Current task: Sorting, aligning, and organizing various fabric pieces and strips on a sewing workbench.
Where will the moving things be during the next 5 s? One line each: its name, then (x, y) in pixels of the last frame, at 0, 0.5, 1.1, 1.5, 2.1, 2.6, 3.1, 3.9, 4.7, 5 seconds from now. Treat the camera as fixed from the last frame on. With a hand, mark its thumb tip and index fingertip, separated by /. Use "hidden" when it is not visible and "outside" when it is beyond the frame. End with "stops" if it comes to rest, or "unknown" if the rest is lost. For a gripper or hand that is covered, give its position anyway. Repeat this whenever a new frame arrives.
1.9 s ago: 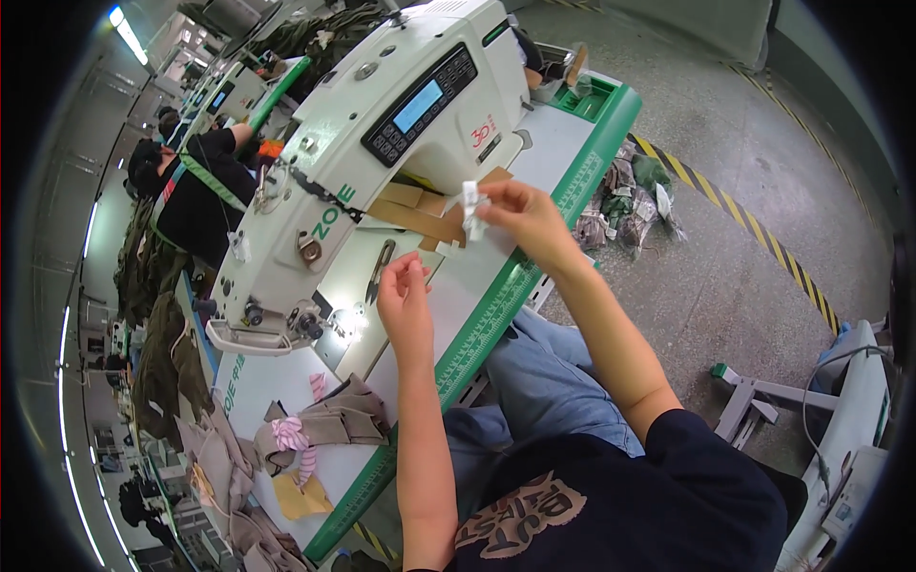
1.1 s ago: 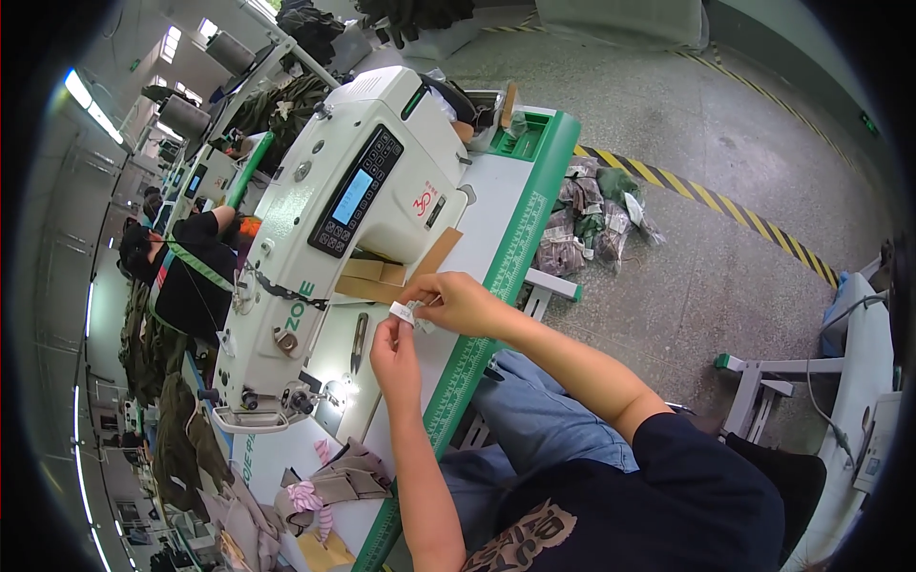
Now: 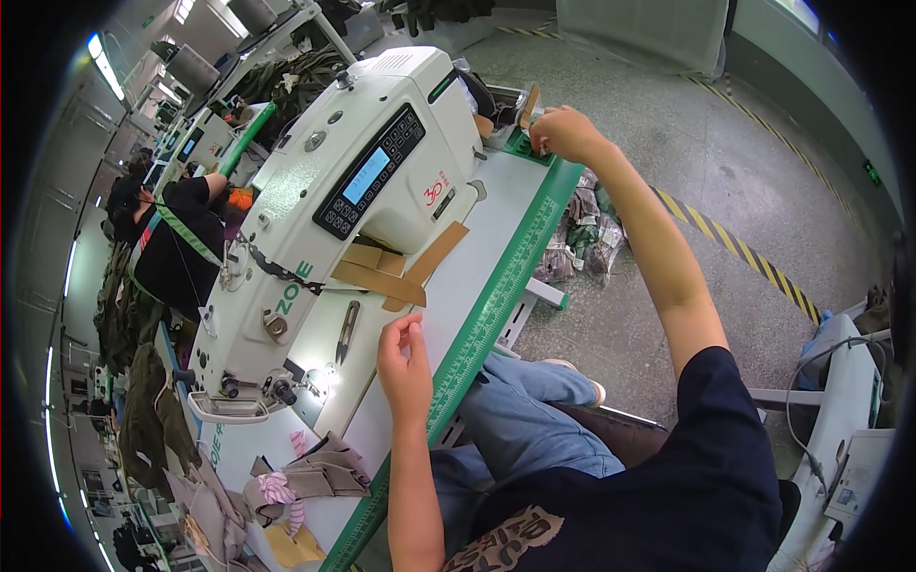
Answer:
stack of grey fabric strips: (315, 473) (315, 473) (315, 473) (315, 473) (286, 481) (262, 481) (283, 472) (278, 483) (225, 534) (284, 523)
pink striped fabric tie: (275, 489) (275, 489) (275, 489) (275, 489) (279, 508) (272, 484) (280, 493) (283, 503) (283, 536) (283, 536)
left hand: (413, 326)/(416, 319) (416, 327)/(420, 319) (436, 406)/(438, 397) (315, 516)/(309, 503) (251, 489)/(259, 468) (243, 493)/(244, 470) (247, 481)/(249, 461) (228, 493)/(230, 469) (207, 570)/(207, 559) outside
right hand: (546, 146)/(540, 146) (546, 134)/(535, 130) (470, 269)/(468, 265) (300, 487)/(296, 484) (290, 498)/(291, 493) (294, 492)/(300, 483) (300, 514)/(302, 511) (255, 473)/(252, 453) (236, 514)/(243, 494) (280, 479)/(270, 471)

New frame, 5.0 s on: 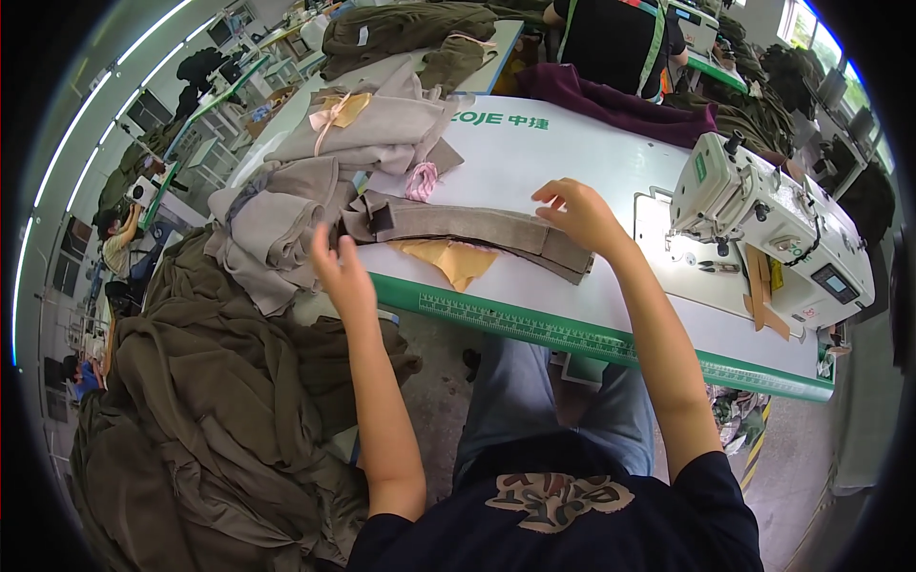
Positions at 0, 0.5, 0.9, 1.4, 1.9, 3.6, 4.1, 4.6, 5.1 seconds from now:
stack of grey fabric strips: (465, 227) (464, 213) (476, 217) (469, 212) (462, 217) (422, 220) (360, 193) (322, 189) (308, 188)
left hand: (344, 237)/(329, 228) (434, 243)/(425, 214) (420, 222)/(420, 210) (407, 213)/(405, 197) (395, 224)/(392, 201) (437, 223)/(433, 207) (319, 186)/(334, 174) (273, 186)/(286, 166) (254, 188)/(270, 167)
right hand: (541, 217)/(537, 201) (536, 231)/(531, 217) (542, 212)/(543, 208) (535, 218)/(546, 212) (512, 232)/(531, 217) (447, 284)/(438, 245) (518, 258)/(512, 229) (519, 254)/(513, 224) (515, 248)/(511, 220)

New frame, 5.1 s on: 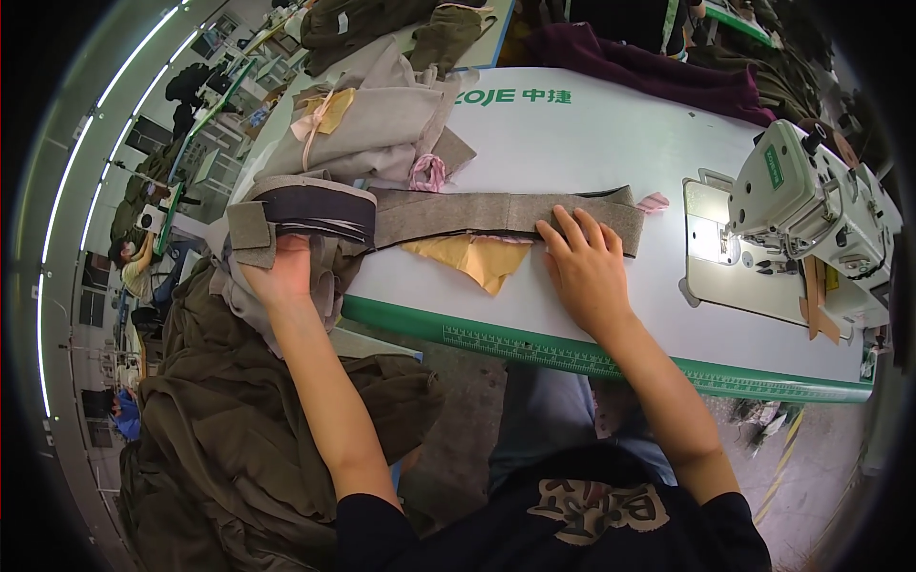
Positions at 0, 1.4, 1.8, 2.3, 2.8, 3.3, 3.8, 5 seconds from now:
stack of grey fabric strips: (303, 210) (441, 259) (576, 291) (666, 319) (642, 319) stops
long grey strip with black backing: (479, 213) (479, 213) (479, 213) (479, 213) (495, 207) (471, 205) (387, 177) (257, 122)
left hand: (240, 225)/(253, 198) (451, 232)/(466, 191) (595, 331)/(589, 258) (638, 349)/(655, 287) (457, 209)/(449, 193) (438, 207)/(426, 199) (293, 141)/(307, 148) (121, 210)/(130, 200)
right hand: (553, 255)/(546, 222) (505, 305)/(502, 247) (611, 293)/(621, 267) (769, 338)/(761, 346) (568, 224)/(572, 216) (523, 188)/(523, 179) (533, 218)/(552, 207) (360, 37)/(362, 49)

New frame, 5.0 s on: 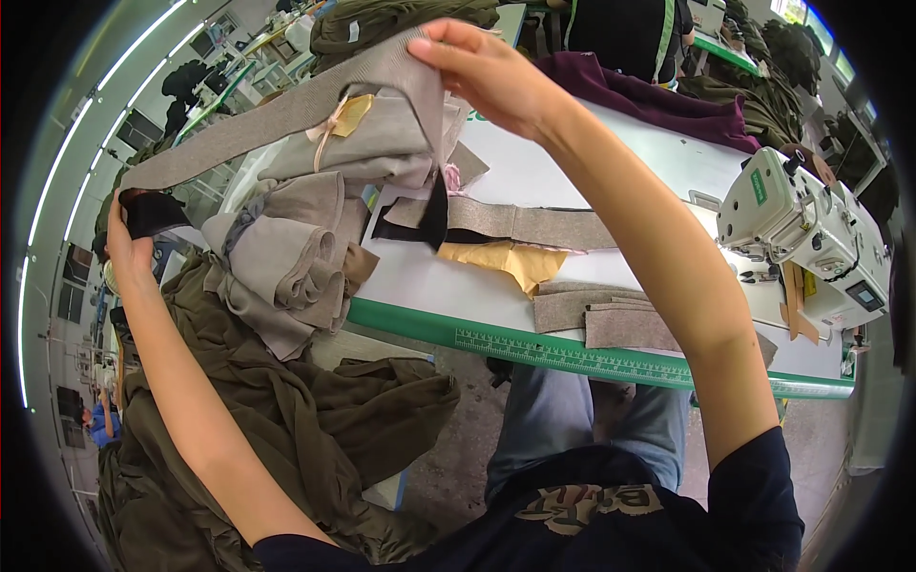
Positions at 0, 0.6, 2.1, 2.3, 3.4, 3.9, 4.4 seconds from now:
long grey strip with black backing: (279, 114) (382, 153) (454, 226) (456, 225) (443, 253) (393, 264) (406, 259)
left hand: (118, 192)/(127, 183) (143, 208)/(150, 212) (218, 288)/(210, 289) (205, 307)/(199, 303) (176, 294)/(173, 288) (166, 283)/(172, 279) (166, 280)/(171, 275)
right hand: (419, 42)/(413, 53) (539, 200)/(536, 179) (607, 225)/(610, 215) (617, 224)/(625, 222) (691, 284)/(692, 268) (698, 279)/(700, 260) (569, 185)/(557, 161)

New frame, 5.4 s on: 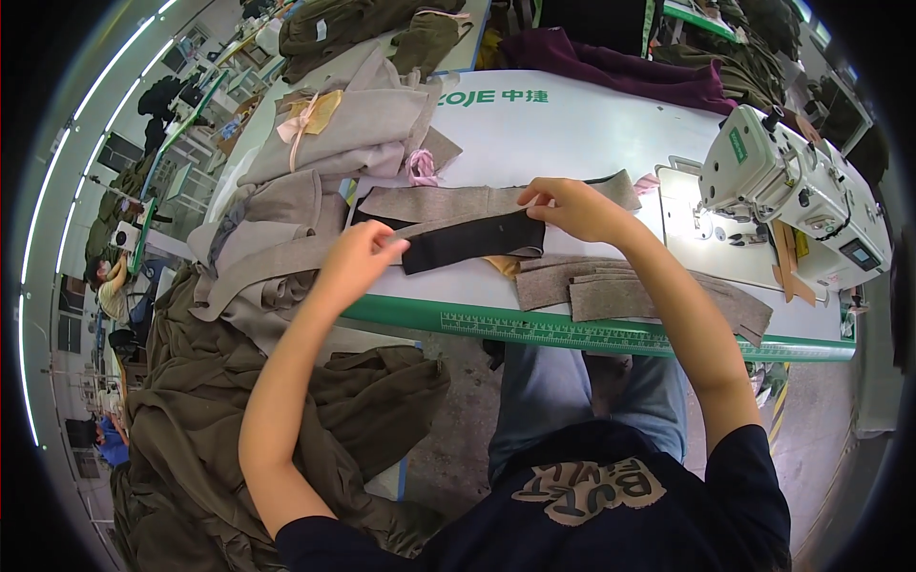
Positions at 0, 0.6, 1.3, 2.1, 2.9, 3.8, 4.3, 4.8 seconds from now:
long grey strip with black backing: (437, 240) (448, 231) (444, 236) (417, 247) stops
long grey strip with black backing: (479, 202) (479, 202) (479, 202) (482, 201) (487, 103) outside (377, 142) (407, 229)
left hand: (401, 247)/(386, 240) (424, 232)/(412, 213) (413, 239)/(403, 217) (372, 204)/(352, 192) (456, 112)/(455, 93) outside (98, 216)/(104, 205) (188, 274)/(202, 267)
right hand: (533, 211)/(528, 204) (529, 225)/(525, 210) (529, 230)/(525, 210) (573, 196)/(570, 183) (475, 123)/(490, 86) unknown

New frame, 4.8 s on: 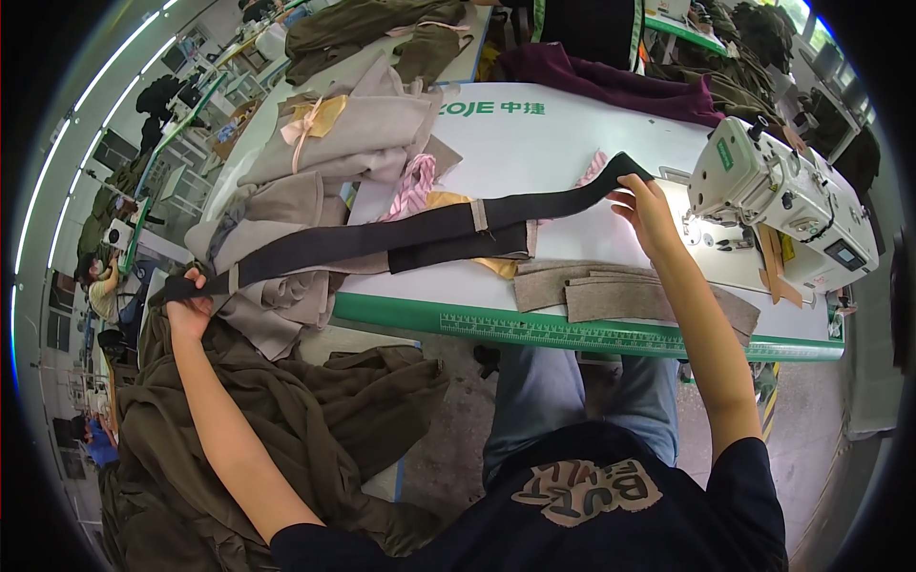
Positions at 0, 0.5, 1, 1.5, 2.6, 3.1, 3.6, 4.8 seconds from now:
long grey strip with black backing: (415, 230) (350, 245) (341, 248) (347, 217) (377, 257) (399, 253) (353, 254) (397, 245)
left hand: (183, 274)/(197, 268) (156, 303)/(193, 281) (168, 295)/(164, 291) (175, 287)/(178, 284) (179, 279)/(179, 291) (170, 283)/(169, 289) (183, 273)/(182, 263) (393, 274)/(374, 267)
right hand: (624, 174)/(616, 175) (497, 113)/(497, 111) (614, 51)/(598, 52) (679, 68)/(665, 65) (528, 130)/(548, 128) (378, 92)/(395, 83) (314, 185)/(319, 180) (459, 129)/(478, 135)

